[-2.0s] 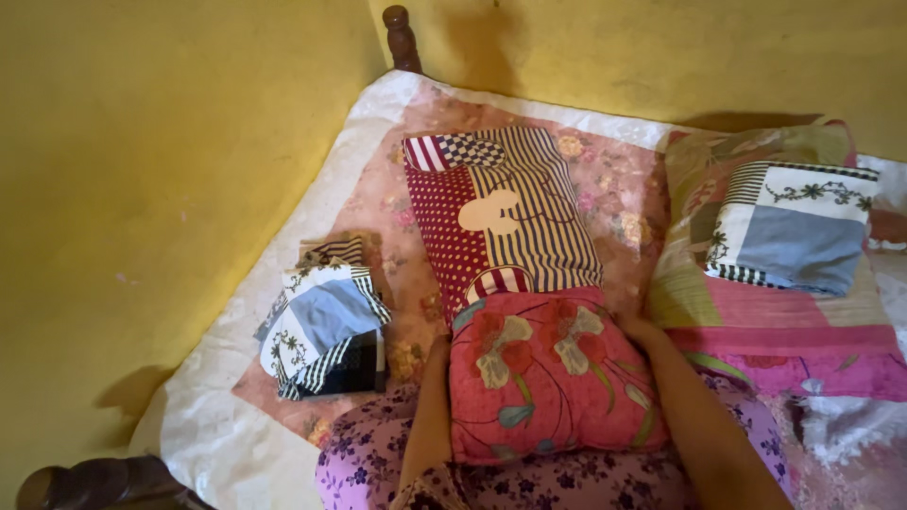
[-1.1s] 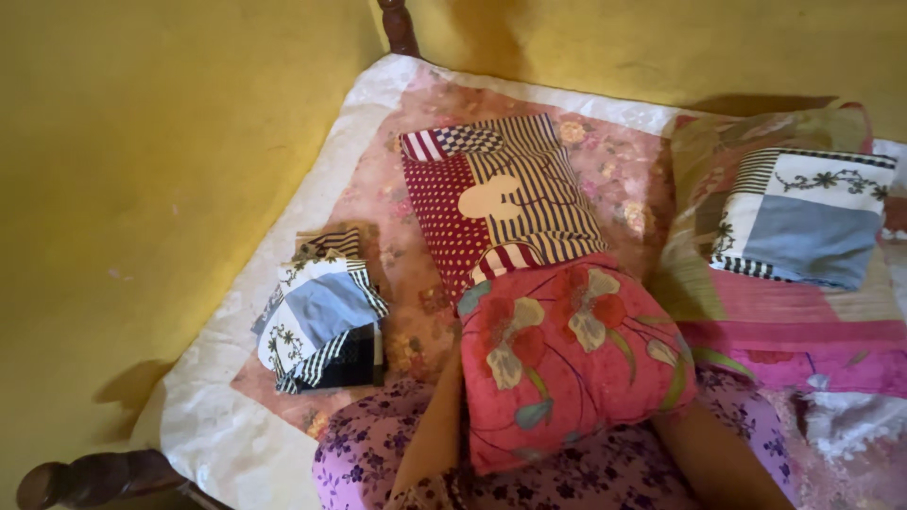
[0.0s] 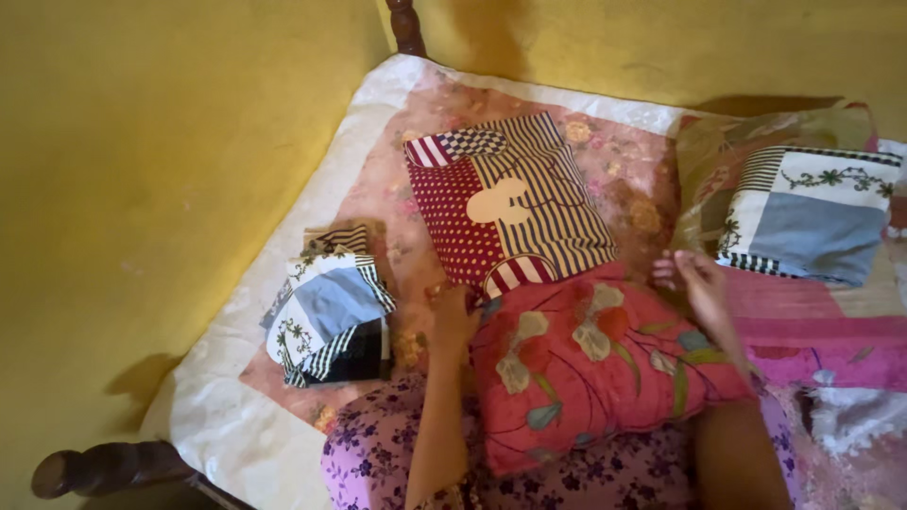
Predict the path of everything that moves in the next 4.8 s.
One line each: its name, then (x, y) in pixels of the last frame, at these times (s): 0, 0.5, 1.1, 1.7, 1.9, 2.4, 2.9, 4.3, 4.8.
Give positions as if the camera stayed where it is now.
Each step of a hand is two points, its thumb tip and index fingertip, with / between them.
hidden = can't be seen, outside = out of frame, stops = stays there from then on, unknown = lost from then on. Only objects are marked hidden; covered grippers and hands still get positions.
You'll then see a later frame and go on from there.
pink floral pillow: (588, 361) (588, 365) (593, 350) (596, 348) (596, 350) (597, 336) (587, 330) (558, 350) (557, 364)
left hand: (478, 311)/(468, 300) (465, 322)/(452, 300) (470, 325)/(464, 317) (473, 326)/(468, 319) (471, 329)/(465, 322) (479, 331)/(471, 322) (475, 330)/(464, 317) (575, 266)/(575, 242) (603, 274)/(597, 272)
right hand: (682, 254)/(667, 253) (480, 371)/(493, 331) (482, 329)/(492, 299) (489, 313)/(492, 293) (484, 305)/(488, 287) (490, 275)/(492, 258) (485, 282)/(485, 266) (582, 284)/(587, 273) (567, 277)/(571, 259)

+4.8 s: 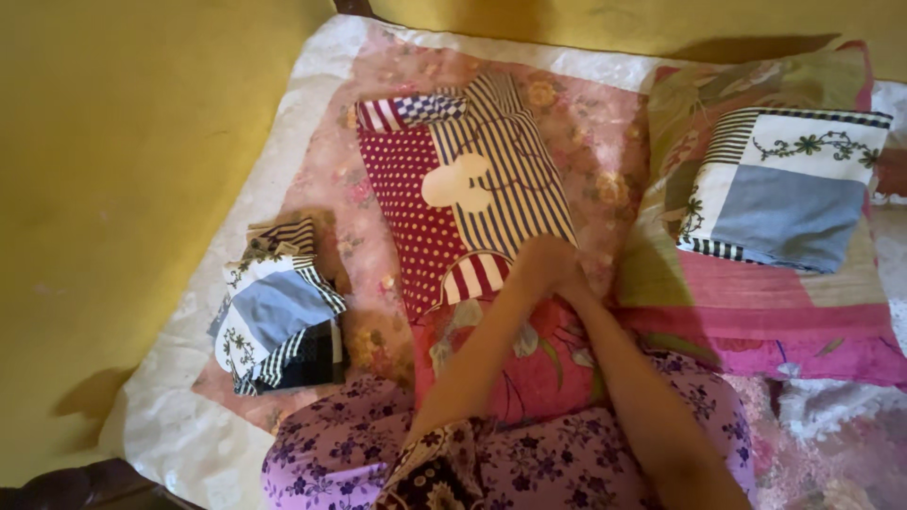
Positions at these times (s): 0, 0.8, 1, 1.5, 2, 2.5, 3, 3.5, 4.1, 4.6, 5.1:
pink floral pillow: (527, 361) (519, 348) (513, 349) (515, 363) (526, 356) (549, 350) (538, 334) (511, 356) (528, 338) (527, 353) (520, 366)
left hand: (570, 266)/(564, 264) (455, 287)/(452, 265) (406, 308)/(395, 293) (416, 314)/(411, 313) (417, 311)/(413, 296) (430, 317)/(429, 301) (438, 323)/(440, 306) (427, 311)/(421, 294) (432, 290)/(423, 266) (552, 260)/(550, 258) (567, 301)/(561, 298)
right hand: (535, 268)/(540, 246) (546, 262)/(548, 254) (546, 264)/(548, 257) (466, 333)/(484, 300) (412, 337)/(448, 298) (456, 317)/(461, 313) (448, 273)/(457, 267) (448, 322)/(459, 317) (569, 267)/(566, 261) (548, 276)/(558, 253) (523, 285)/(527, 258)

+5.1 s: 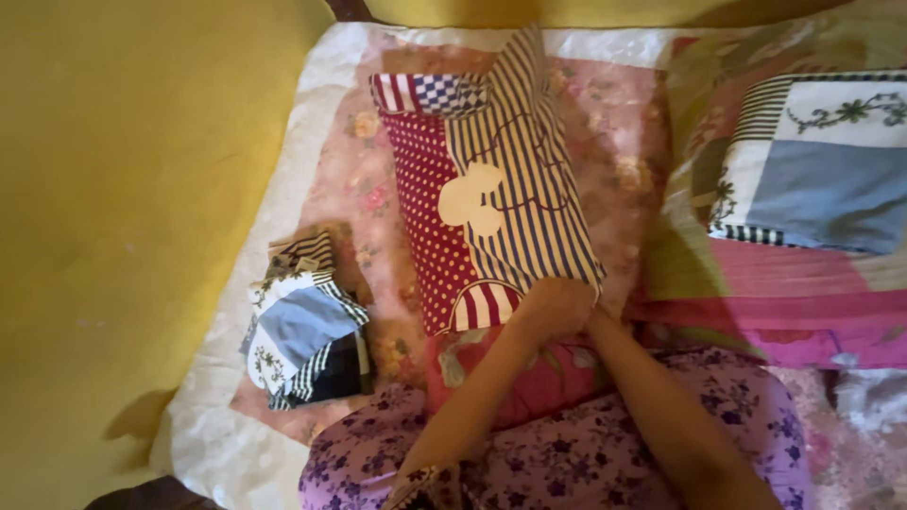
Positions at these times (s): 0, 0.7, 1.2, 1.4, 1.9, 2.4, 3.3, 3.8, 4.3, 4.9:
pink floral pillow: (539, 371) (526, 360) (521, 376) (523, 369) (525, 335) (522, 319) (528, 323) (531, 320) (547, 315) (532, 325)
maroon dotted and striped pillowcase: (485, 208) (486, 208) (491, 198) (488, 197) (496, 179) (488, 170) (467, 184) (469, 188) (472, 190) (476, 189)
left hand: (582, 305)/(577, 302) (415, 316)/(412, 312) (433, 338)/(432, 339) (434, 338)/(434, 339) (444, 323)/(442, 323) (437, 311)/(433, 309) (437, 281)/(438, 278) (458, 298)/(460, 291) (493, 301)/(471, 282) (565, 240)/(565, 229)
right hand: (537, 289)/(539, 261) (562, 265)/(565, 239) (484, 378)/(491, 345) (469, 423)/(444, 383) (500, 347)/(476, 310) (482, 341)/(466, 296) (495, 332)/(473, 305) (506, 316)/(486, 288) (588, 283)/(599, 269) (563, 303)/(561, 287)

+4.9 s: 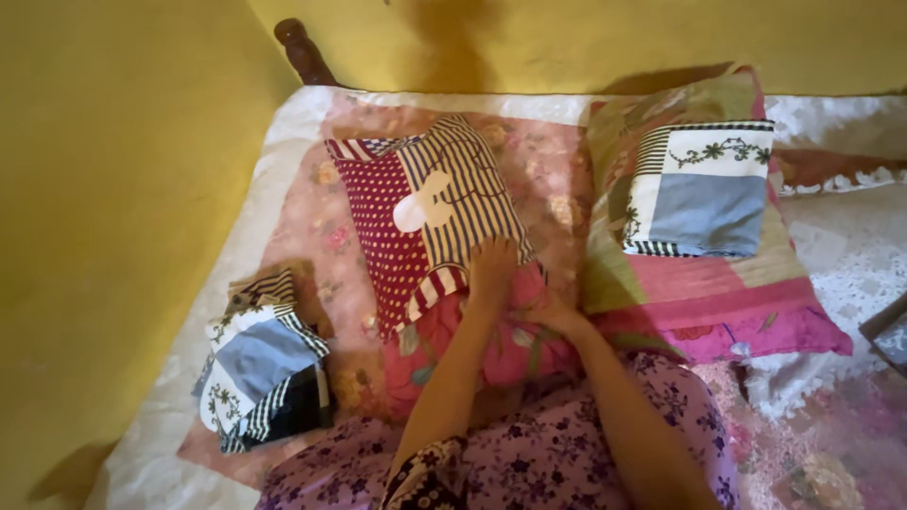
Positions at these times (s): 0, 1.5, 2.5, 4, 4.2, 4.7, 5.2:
pink floral pillow: (489, 340) (470, 355) (472, 366) (472, 332) (479, 331) (484, 327) (463, 344)
maroon dotted and striped pillowcase: (431, 217) (437, 230) (434, 238) (428, 221) (436, 218) (431, 219) (439, 233)
left hand: (511, 257)/(511, 247) (378, 341)/(374, 337) (370, 336)/(361, 329) (403, 322)/(387, 302) (409, 321)/(392, 300) (416, 343)/(409, 317) (500, 397)/(516, 362)
right hand: (516, 317)/(513, 304) (509, 309)/(523, 283) (433, 373)/(416, 348) (513, 322)/(533, 306) (529, 300)/(556, 289) (534, 269)/(543, 257) (544, 287)/(545, 280)

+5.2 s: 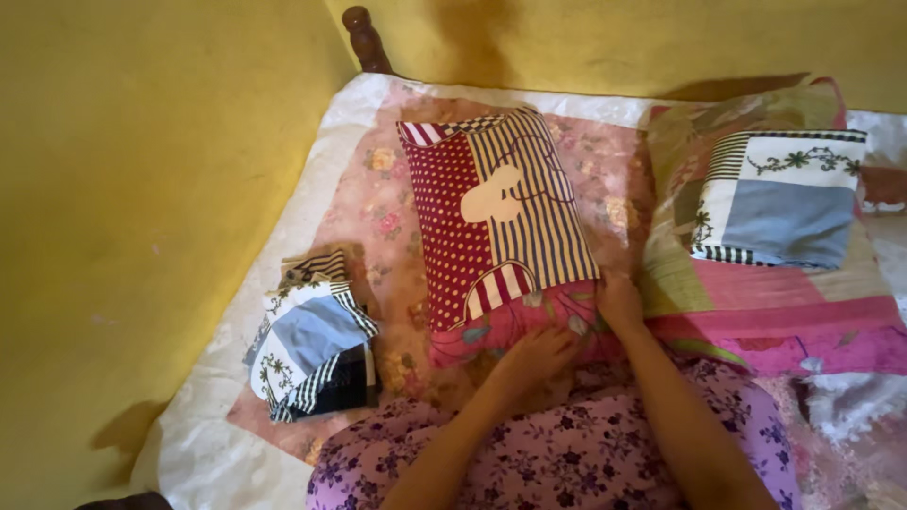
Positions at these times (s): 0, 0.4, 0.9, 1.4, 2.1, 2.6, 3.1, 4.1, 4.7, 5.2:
pink floral pillow: (517, 326) (509, 332) (509, 333) (488, 320) (527, 317) (515, 333) (523, 336) (491, 298) (504, 304) (520, 313)
maroon dotted and striped pillowcase: (495, 213) (494, 209) (502, 211) (489, 211) (509, 200) (494, 210) (501, 215) (495, 196) stops
left hand: (552, 382)/(572, 348) (557, 342)/(562, 310) (555, 351)/(557, 298) (541, 303)/(534, 284) (535, 332)/(546, 309) (419, 327)/(412, 316) (433, 323)/(430, 311) (437, 300)/(431, 289) (447, 305)/(439, 295) (435, 300)/(426, 294)
right hand: (600, 276)/(600, 269) (590, 288)/(591, 286) (600, 287)/(602, 274) (587, 297)/(593, 290) (589, 328)/(598, 315) (496, 372)/(480, 342) (480, 344)/(468, 317) (469, 290)/(474, 262) (494, 291)/(487, 266) (484, 318)/(496, 295)

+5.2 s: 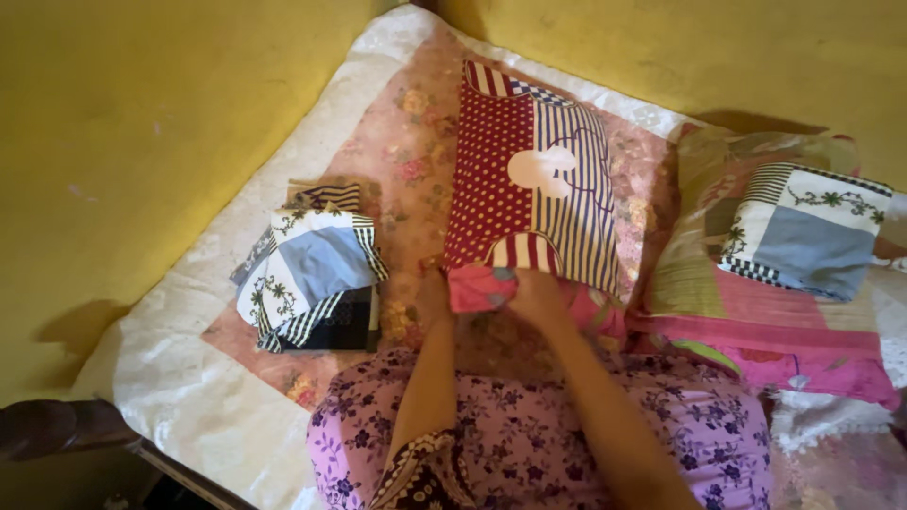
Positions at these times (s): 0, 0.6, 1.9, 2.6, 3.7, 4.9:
pink floral pillow: (536, 296) (549, 277) (550, 296) (557, 279) (538, 276) (512, 325)
maroon dotted and striped pillowcase: (534, 181) (534, 175) (534, 183) (528, 187) (529, 188) (533, 213)
left hand: (450, 271)/(441, 263) (467, 281)/(460, 275) (479, 285)/(472, 285) (487, 278)/(484, 274) (478, 274)/(467, 259) (434, 291)/(423, 269)
right hand: (500, 295)/(514, 275) (521, 269)/(526, 238) (544, 340)/(559, 340) (605, 317)/(622, 292) (589, 287)/(598, 282) (563, 322)/(573, 317)

